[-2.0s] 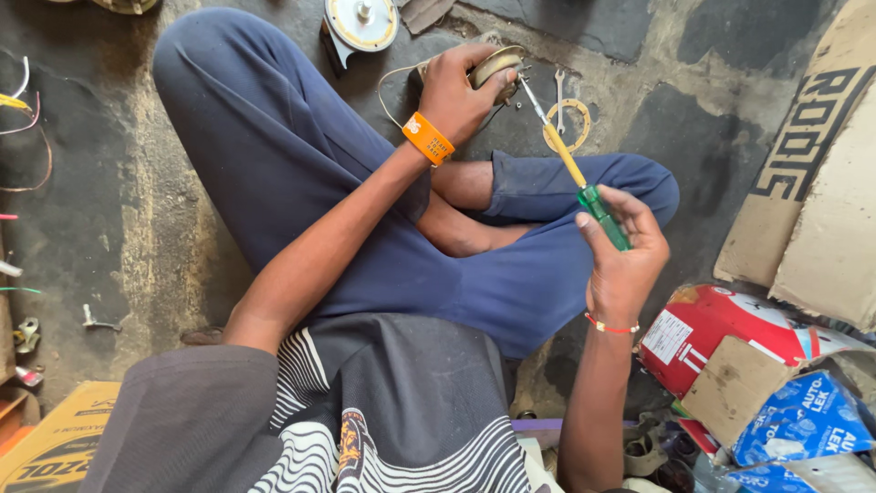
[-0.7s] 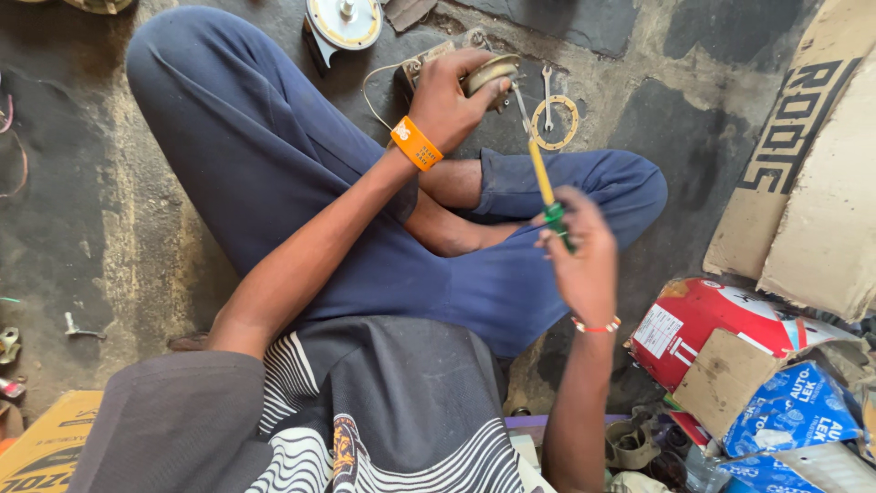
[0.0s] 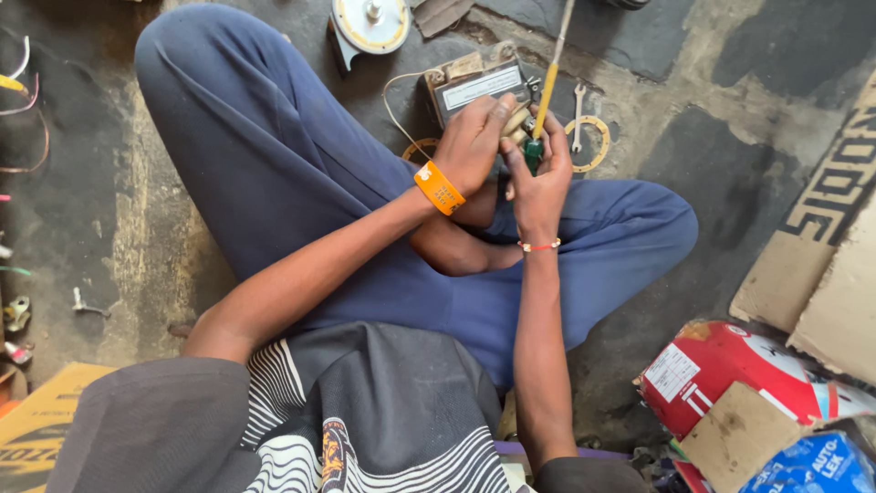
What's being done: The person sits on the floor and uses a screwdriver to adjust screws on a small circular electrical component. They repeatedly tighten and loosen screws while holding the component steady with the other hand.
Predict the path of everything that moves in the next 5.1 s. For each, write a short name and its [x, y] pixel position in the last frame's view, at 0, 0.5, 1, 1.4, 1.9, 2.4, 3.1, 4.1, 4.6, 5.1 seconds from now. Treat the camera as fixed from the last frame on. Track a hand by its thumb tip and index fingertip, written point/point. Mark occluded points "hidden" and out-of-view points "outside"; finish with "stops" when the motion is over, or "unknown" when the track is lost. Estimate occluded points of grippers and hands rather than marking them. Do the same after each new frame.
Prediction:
screwdriver with green handle and yellow shaft: [547, 90] [569, 94] [599, 94] [681, 109] [688, 110] [683, 107] [609, 97] [672, 96] [605, 112] [573, 211]
round brass-colored horn housing: [515, 120] [527, 135] [563, 141] [636, 142] [643, 139] [637, 136] [574, 142] [621, 122] [571, 129] [492, 152]
left hand: [510, 102]/[507, 119] [491, 87]/[520, 103] [485, 79]/[518, 100] [498, 97]/[521, 121] [512, 136]/[521, 127] [508, 140]/[525, 120] [585, 147]/[569, 128] [501, 141]/[500, 138] [556, 185]/[573, 103] [509, 143]/[516, 141]
right hand: [504, 142]/[535, 105] [549, 152]/[552, 104] [601, 160]/[573, 114] [664, 169]/[645, 128] [675, 168]/[654, 125] [668, 163]/[648, 124] [603, 172]/[588, 101] [643, 157]/[631, 118] [589, 151]/[587, 115] [568, 256]/[583, 224]

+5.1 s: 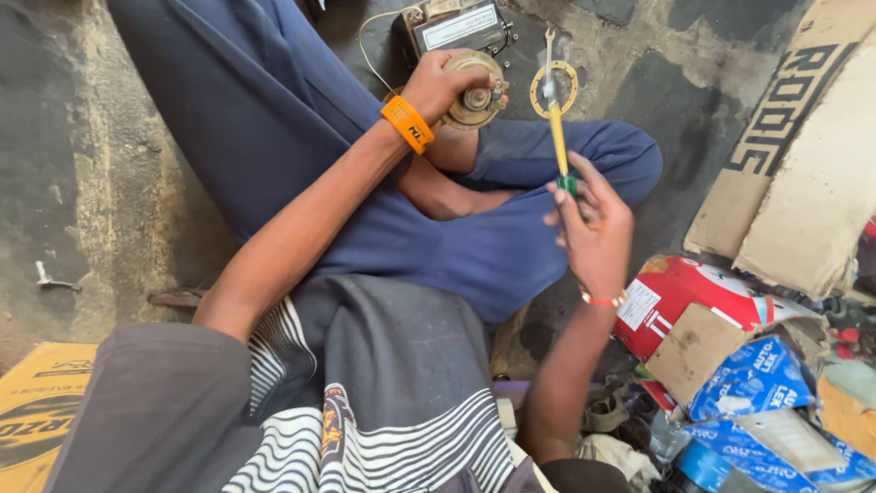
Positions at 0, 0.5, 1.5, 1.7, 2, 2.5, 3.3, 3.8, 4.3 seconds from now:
screwdriver with green handle and yellow shaft: [560, 144] [546, 166] [557, 183] stops
round brass-colored horn housing: [472, 92] [475, 101] [484, 120] stops
left hand: [489, 80]/[496, 79] [499, 87]/[498, 88] [510, 106]/[501, 104] [512, 111]/[502, 109] [510, 108]/[496, 97] [510, 114]/[500, 104] [510, 126]/[501, 112] stops
right hand: [557, 191]/[570, 157] [568, 212]/[575, 183] [582, 226]/[595, 198] [581, 227]/[593, 199] [583, 224]/[587, 196] [584, 209]/[606, 192] [575, 208]/[602, 202] [573, 211]/[595, 202] [570, 202]/[597, 209]

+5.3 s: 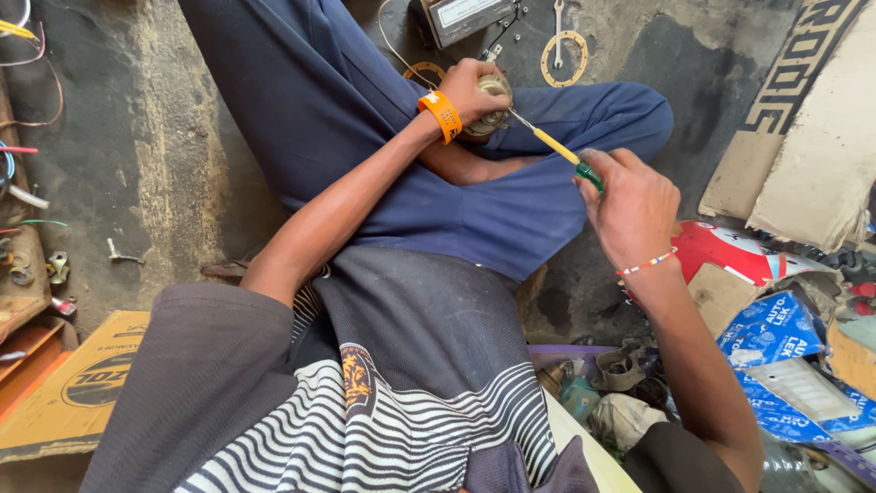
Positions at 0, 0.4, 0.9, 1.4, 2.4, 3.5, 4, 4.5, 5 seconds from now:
right hand: [578, 178]/[583, 154] [580, 173]/[583, 151] [573, 166]/[586, 153] [569, 169]/[600, 164] [566, 181]/[589, 173] [567, 171]/[599, 167] [575, 179]/[597, 172] [569, 169]/[588, 159] [567, 168]/[585, 153]

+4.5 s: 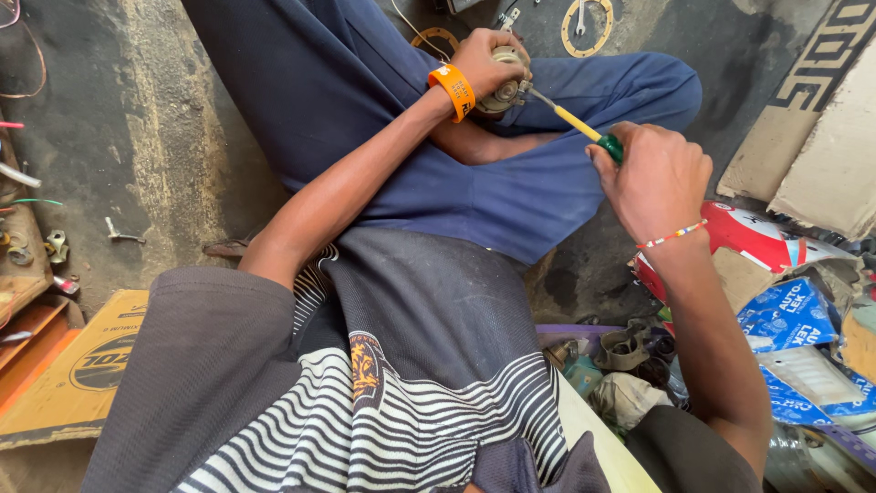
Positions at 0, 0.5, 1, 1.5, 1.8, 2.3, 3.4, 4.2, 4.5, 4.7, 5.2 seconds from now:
right hand: [590, 149]/[611, 139] [587, 148]/[608, 132] [616, 155]/[621, 129] [611, 156]/[608, 130] [600, 142]/[599, 123] [589, 134]/[617, 128] [588, 151]/[615, 129] [584, 141]/[607, 155] [587, 151]/[617, 132] [587, 144]/[611, 147] [578, 150]/[600, 141]

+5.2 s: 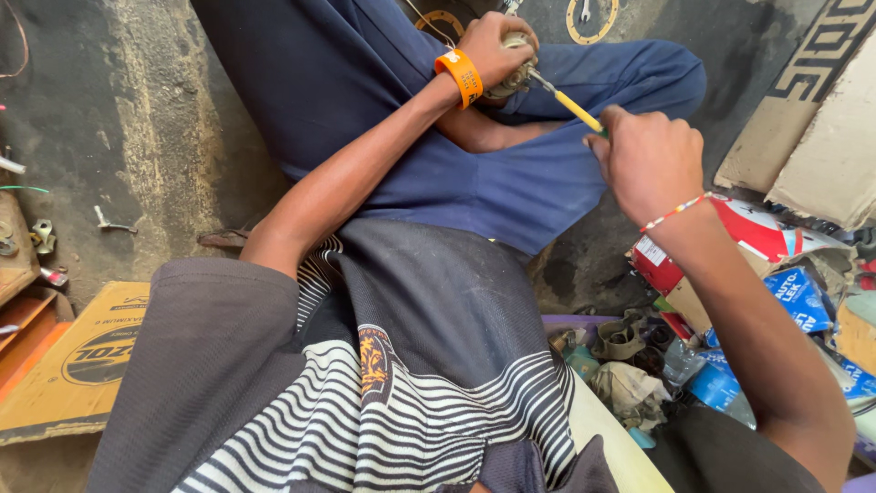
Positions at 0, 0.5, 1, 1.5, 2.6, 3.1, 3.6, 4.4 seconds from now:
screwdriver with green handle and yellow shaft: [580, 114] [583, 111] [586, 102] [589, 100] [594, 105] [582, 121] [585, 123] [581, 134]
right hand: [589, 140]/[612, 131] [611, 145]/[611, 124] [634, 150]/[609, 125] [643, 143]/[610, 124] [628, 131]/[623, 109] [602, 136]/[618, 128] [597, 155]/[620, 151] [593, 171]/[608, 158]

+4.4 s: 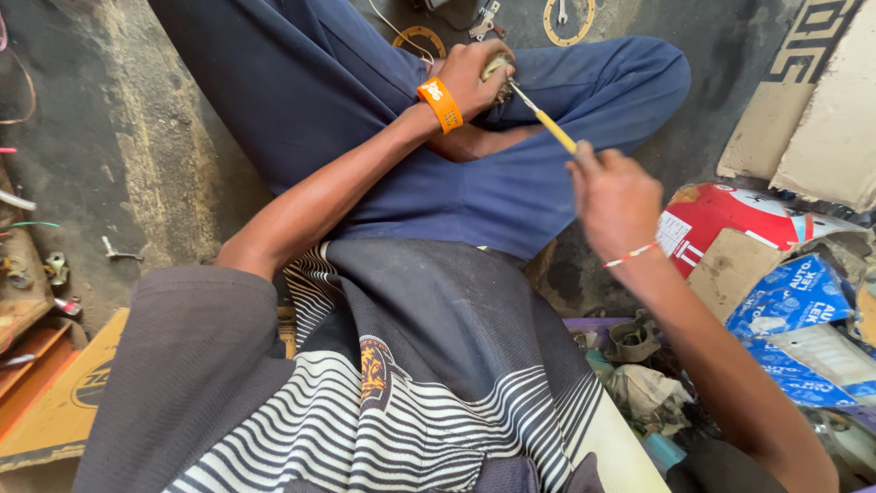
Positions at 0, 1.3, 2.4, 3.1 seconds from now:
screwdriver with green handle and yellow shaft: [556, 131] [548, 134] outside outside
round brass-colored horn housing: [498, 75] [498, 75] [498, 55] [480, 65]
left hand: [508, 66]/[508, 58] [511, 66]/[511, 55] [496, 19]/[512, 11] [458, 72]/[487, 4]
right hand: [569, 167]/[582, 153] [559, 161]/[560, 150] outside outside

